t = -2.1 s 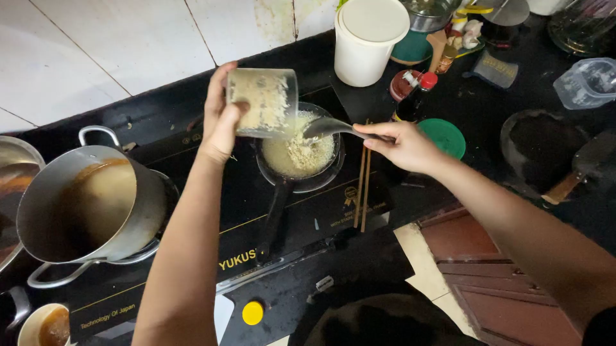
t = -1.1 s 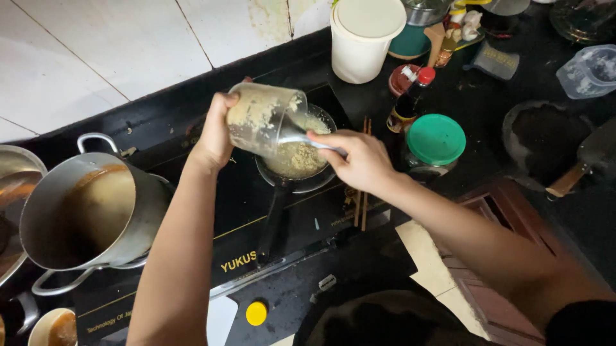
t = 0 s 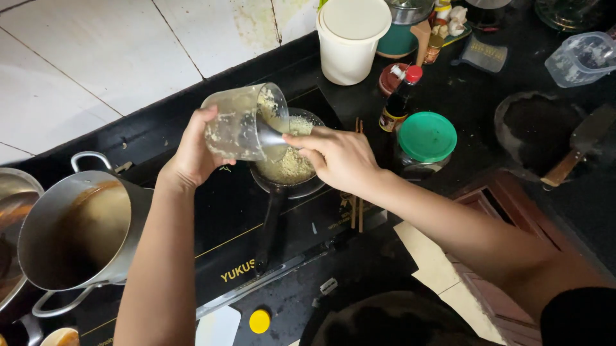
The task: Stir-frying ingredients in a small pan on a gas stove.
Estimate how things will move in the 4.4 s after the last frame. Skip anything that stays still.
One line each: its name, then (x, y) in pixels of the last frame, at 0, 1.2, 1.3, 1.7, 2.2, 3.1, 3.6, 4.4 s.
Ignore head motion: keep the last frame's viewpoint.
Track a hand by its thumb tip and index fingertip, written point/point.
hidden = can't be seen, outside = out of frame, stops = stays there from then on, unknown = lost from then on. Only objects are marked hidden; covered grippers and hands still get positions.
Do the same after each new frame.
clear plastic cup: (245, 122) (239, 139) (236, 139) (228, 137) (260, 142) (234, 116) (242, 125) (210, 140)
metal spoon: (279, 138) (276, 143) (283, 143) (313, 146) (283, 157) (261, 132) (283, 138) (330, 162)
left hand: (215, 99)/(236, 112) (221, 96)/(225, 123) (222, 95)/(225, 123) (208, 96)/(216, 124) (208, 100)/(244, 135) (186, 91)/(222, 100) (214, 91)/(229, 116) (158, 153)/(193, 121)
right hand: (304, 149)/(288, 142) (301, 146)/(284, 142) (310, 148)/(293, 144) (338, 155)/(323, 149) (299, 170)/(287, 153) (291, 141)/(269, 133) (307, 151)/(294, 146) (335, 177)/(336, 181)

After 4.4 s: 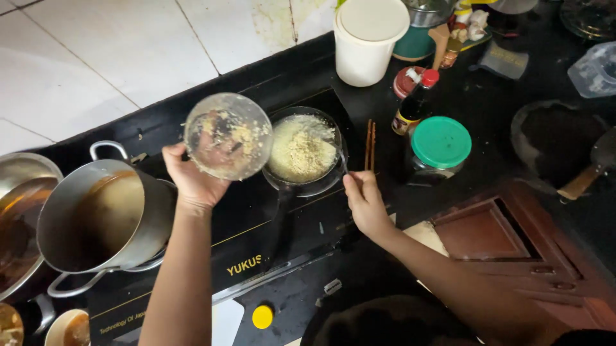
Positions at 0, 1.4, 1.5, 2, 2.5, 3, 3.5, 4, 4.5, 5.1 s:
clear plastic cup: (228, 136) (198, 203) (188, 209) (170, 207) (175, 197) (161, 202) (157, 195) (152, 201) (165, 186) (187, 183)
metal spoon: (344, 163) (198, 237) (186, 243) (173, 227) (191, 205) (177, 212) (177, 207) (163, 219) (208, 190) (197, 194)
left hand: (179, 146)/(212, 117) (137, 234)/(138, 177) (127, 237)/(128, 179) (99, 234)/(108, 173) (95, 228)/(99, 175) (98, 226)/(104, 173) (88, 234)/(80, 177) (77, 224)/(70, 170) (89, 208)/(110, 149) (108, 193)/(138, 143)
right hand: (348, 179)/(349, 183) (212, 265)/(204, 245) (209, 280)/(206, 276) (244, 283)/(208, 229) (247, 262)/(211, 206) (233, 259)/(210, 210) (227, 275)/(201, 211) (246, 263)/(199, 222) (270, 213)/(238, 181) (258, 196)/(217, 183)

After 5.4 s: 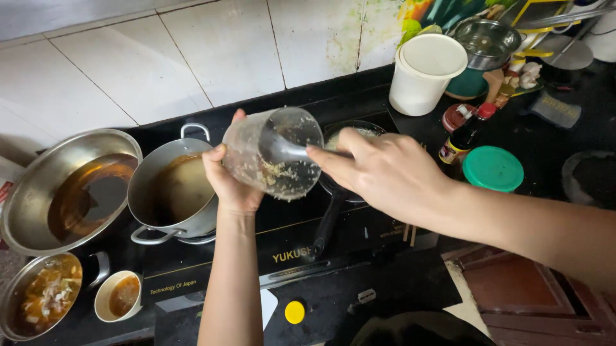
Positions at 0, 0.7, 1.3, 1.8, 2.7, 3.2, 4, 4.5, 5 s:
clear plastic cup: (273, 152) (264, 145) (262, 153) (277, 136) (344, 124) (346, 124) (321, 148) (285, 192) (335, 206)
metal spoon: (298, 152) (296, 156) (294, 160) (316, 152) (382, 147) (378, 151) (383, 164) (390, 146) (385, 180)
left hand: (220, 147)/(241, 116) (214, 154)/(224, 114) (211, 150)/(222, 99) (237, 127)/(252, 77) (338, 116)/(344, 81) (345, 115)/(350, 82) (281, 144)/(296, 123) (265, 206)/(280, 185) (298, 215)/(310, 191)
right hand: (334, 164)/(315, 144) (328, 178)/(315, 154) (329, 183)/(318, 161) (352, 164)/(341, 146) (409, 160)/(402, 144) (397, 159)/(391, 143) (420, 163)/(435, 180) (417, 173)/(418, 169) (460, 215)/(448, 205)

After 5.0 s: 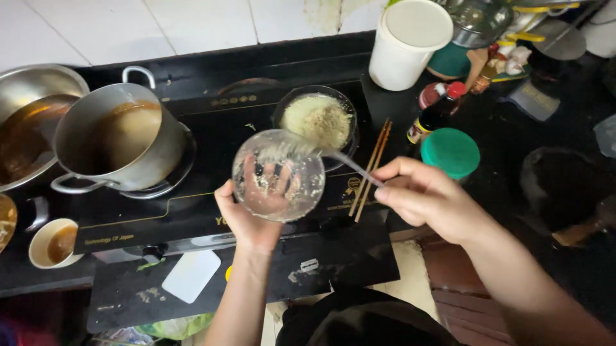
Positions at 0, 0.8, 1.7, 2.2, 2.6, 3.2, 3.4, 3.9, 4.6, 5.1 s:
clear plastic cup: (278, 176) (521, 203) (476, 144) stops
metal spoon: (332, 154) (591, 234) (489, 169) stops
pair of wooden chopsticks: (371, 170) (371, 170) (371, 170) (370, 177) (394, 133) (311, 163) (333, 154) (325, 172) (319, 156) (342, 141)
small black frying pan: (316, 121) (316, 121) (316, 121) (316, 121) (316, 121) (304, 123) stops
left hand: (226, 180)/(246, 157) (499, 178)/(527, 182) (210, 207)/(210, 194) (237, 182)/(245, 179) (231, 190)/(236, 181) (278, 192)/(276, 182) stops
right hand: (385, 194)/(376, 182) (511, 240)/(602, 185) (452, 173)/(496, 169) (364, 220)/(348, 205) (407, 144)/(405, 140) (312, 181)/(300, 190) (333, 172)/(324, 181) (326, 189)/(323, 207) (324, 180)/(323, 194) (339, 160)/(339, 175)

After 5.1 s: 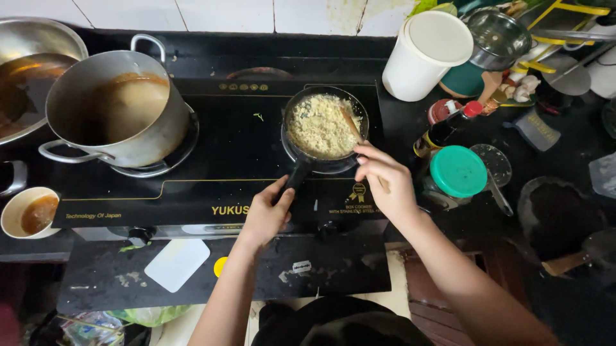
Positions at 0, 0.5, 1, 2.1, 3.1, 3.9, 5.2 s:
pair of wooden chopsticks: (364, 146) (352, 153) (341, 162) (378, 110) (366, 127) (361, 130) (344, 142)
right hand: (362, 164)/(360, 180) (357, 171)/(355, 186) (349, 183)/(347, 199) (374, 113)/(357, 122) (361, 132)/(361, 143) (362, 129)/(369, 128) (350, 165)/(343, 176)

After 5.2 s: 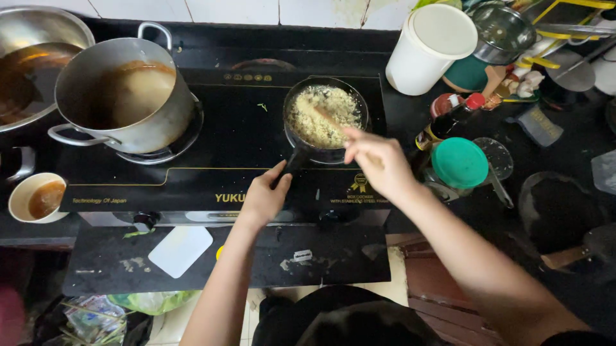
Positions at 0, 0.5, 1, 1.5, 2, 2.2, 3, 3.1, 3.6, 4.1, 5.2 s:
pair of wooden chopsticks: (346, 134) (366, 133) (346, 130) (362, 94) (358, 91) (367, 93) (391, 135) (396, 132) (399, 132) (402, 125) (338, 153)
left hand: (289, 177)/(286, 164) (288, 176)/(285, 164) (288, 179)/(283, 168) (289, 179)/(284, 167) (288, 179)/(282, 168) (288, 180)/(284, 169) (257, 185)/(266, 185) (251, 213)/(262, 215) (317, 220)/(332, 231) (335, 213)/(334, 217) (296, 181)/(284, 168)
right hand: (353, 151)/(347, 161) (366, 149)/(363, 162) (346, 148)/(345, 159) (365, 97)/(357, 100) (363, 92)/(354, 94) (376, 87)/(366, 88) (389, 142)/(387, 138) (395, 139)/(395, 131) (404, 138)/(399, 133) (408, 128)/(401, 127) (347, 166)/(340, 156)

